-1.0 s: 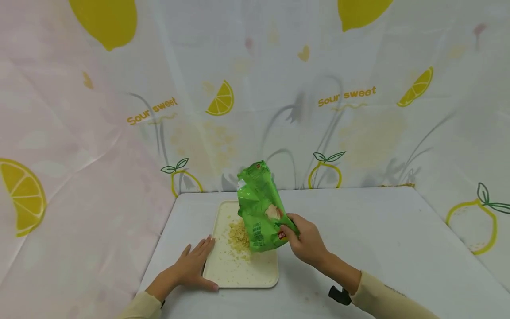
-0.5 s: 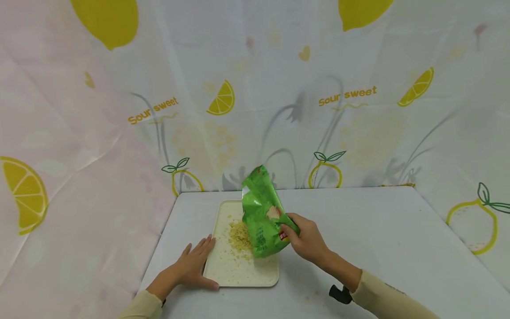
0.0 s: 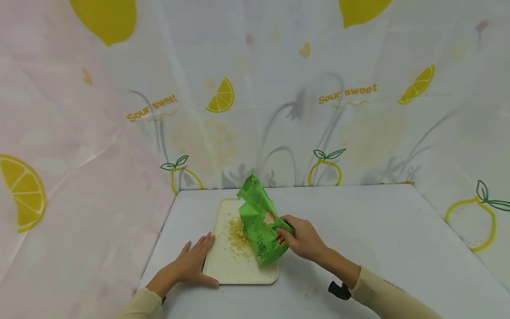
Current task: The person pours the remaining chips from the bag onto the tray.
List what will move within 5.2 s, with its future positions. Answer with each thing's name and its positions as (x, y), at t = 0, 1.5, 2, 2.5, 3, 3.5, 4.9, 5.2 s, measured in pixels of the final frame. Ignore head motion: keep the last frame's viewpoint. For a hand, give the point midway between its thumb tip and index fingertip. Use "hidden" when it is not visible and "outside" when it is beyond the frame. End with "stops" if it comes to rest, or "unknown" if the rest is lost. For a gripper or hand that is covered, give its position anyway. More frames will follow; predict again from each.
green chip bag: (262, 222) (260, 225) (262, 218) (259, 219) (258, 217) (260, 212) (255, 208) (255, 223)

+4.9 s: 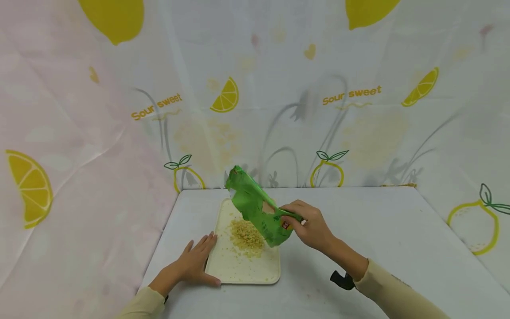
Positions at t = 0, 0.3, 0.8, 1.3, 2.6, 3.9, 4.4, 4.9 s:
green chip bag: (259, 207) (258, 223) (259, 223) (260, 217) (261, 224) (261, 205) (261, 214) (259, 216)
right hand: (275, 220) (275, 225) (273, 224) (275, 220) (273, 222) (280, 209) (278, 213) (277, 217)

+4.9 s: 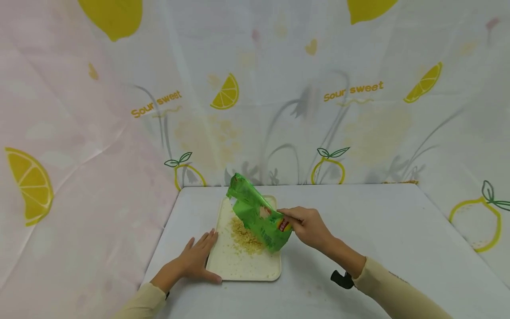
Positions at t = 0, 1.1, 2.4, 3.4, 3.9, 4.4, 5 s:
right hand: (277, 214) (278, 214) (282, 214) (280, 215) (285, 204) (282, 209) (285, 210)

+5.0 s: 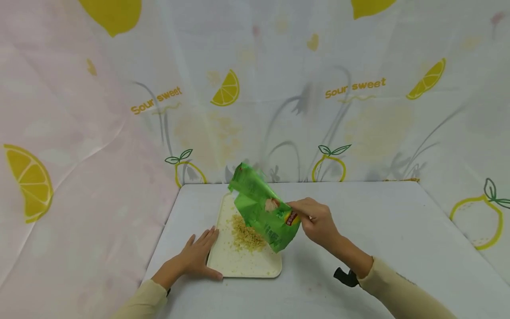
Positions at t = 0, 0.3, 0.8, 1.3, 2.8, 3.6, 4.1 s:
green chip bag: (264, 207) (266, 219) (264, 222) (267, 215) (271, 202) (269, 222) (268, 217)

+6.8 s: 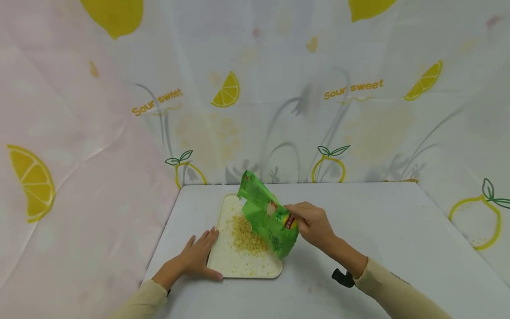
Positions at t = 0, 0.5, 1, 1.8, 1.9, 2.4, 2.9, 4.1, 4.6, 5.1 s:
green chip bag: (268, 214) (265, 219) (264, 216) (269, 214) (271, 203) (269, 213) (273, 206) (285, 212) (291, 211) (299, 210)
right hand: (286, 209) (282, 215) (281, 211) (288, 210) (293, 205) (288, 209) (297, 208) (297, 223) (304, 222) (314, 223)

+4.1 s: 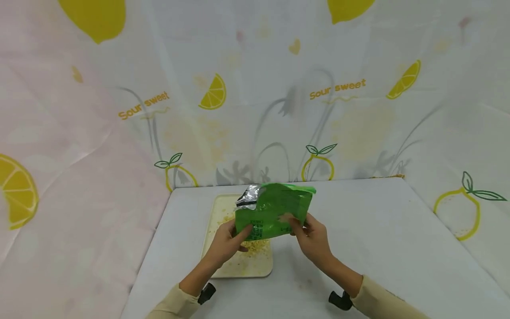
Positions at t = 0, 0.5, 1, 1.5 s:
green chip bag: (273, 211) (279, 210) (287, 208) (307, 217)
left hand: (249, 227) (261, 221) (265, 225) (269, 240)
right hand: (284, 221) (291, 220) (302, 221) (325, 227)

